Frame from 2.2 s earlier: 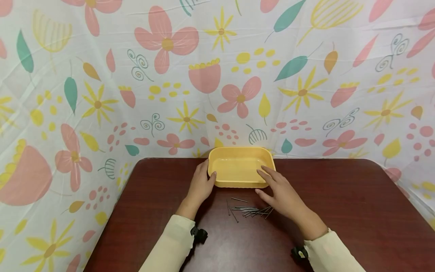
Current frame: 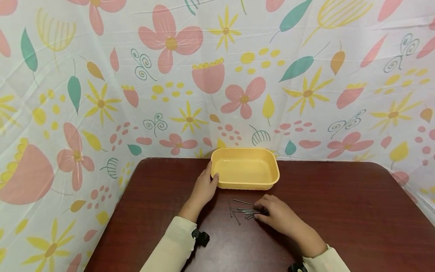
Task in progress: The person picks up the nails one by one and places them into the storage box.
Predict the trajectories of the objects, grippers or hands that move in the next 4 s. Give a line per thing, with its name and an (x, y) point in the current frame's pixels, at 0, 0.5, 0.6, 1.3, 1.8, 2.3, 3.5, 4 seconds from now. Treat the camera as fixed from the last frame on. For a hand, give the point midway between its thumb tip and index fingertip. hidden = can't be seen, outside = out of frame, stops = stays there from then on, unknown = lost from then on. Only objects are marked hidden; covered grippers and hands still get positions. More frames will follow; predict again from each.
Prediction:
metal nail: hidden hidden hidden hidden hidden (248, 207) (247, 196) (252, 189)
right hand: (262, 212) (263, 214) (264, 214) (264, 213) (264, 213) (265, 213) (267, 199) (271, 189)

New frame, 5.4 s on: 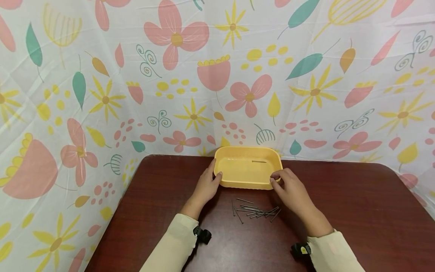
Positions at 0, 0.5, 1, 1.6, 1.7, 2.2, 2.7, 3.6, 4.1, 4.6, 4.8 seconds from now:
metal nail: hidden hidden hidden hidden hidden hidden (267, 211) (269, 200) (271, 186) (269, 176) (268, 176)
right hand: (279, 179) (280, 182) (274, 193) (273, 207) (274, 209) (274, 215) (275, 214) (274, 201) (276, 187) (277, 174) (276, 174)

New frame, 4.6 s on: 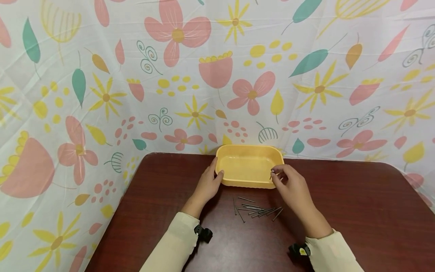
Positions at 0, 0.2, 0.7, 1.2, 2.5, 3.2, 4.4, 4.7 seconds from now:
right hand: (280, 173) (279, 173) (278, 174) (277, 173) (278, 184) (273, 205) (272, 213) (272, 213)

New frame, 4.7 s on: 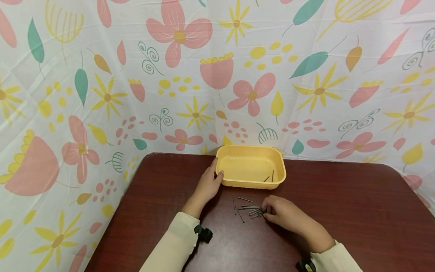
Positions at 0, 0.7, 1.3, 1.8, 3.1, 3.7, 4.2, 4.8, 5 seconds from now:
metal nail: hidden (262, 211) (263, 207) (261, 199) (272, 177) (272, 176) (261, 180) stops
right hand: (271, 213) (270, 213) (271, 209) (271, 199) (280, 176) (279, 177) (280, 176) (291, 182) (295, 187)

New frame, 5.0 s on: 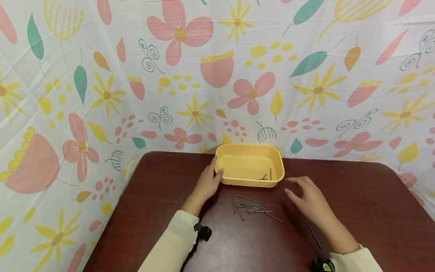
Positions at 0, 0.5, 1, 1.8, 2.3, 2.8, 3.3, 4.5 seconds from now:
metal nail: (315, 236) (315, 236) (315, 236) (315, 236) (313, 233) (310, 228) (307, 219) (281, 186)
right hand: (294, 186) (300, 201) (310, 217) (317, 227) (315, 226) (314, 225) (311, 215) (292, 180)

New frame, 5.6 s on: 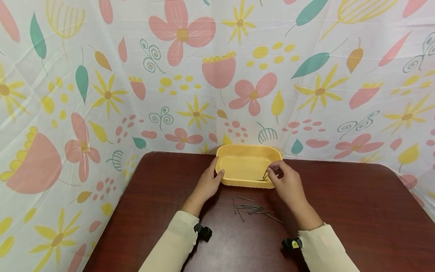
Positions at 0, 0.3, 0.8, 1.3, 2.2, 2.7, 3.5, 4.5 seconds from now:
metal nail: (266, 173) (261, 175) (259, 177) (258, 178) (243, 177) stops
right hand: (276, 169) (271, 172) (266, 175) (266, 176) (265, 171) (269, 177) (276, 199) (284, 219)

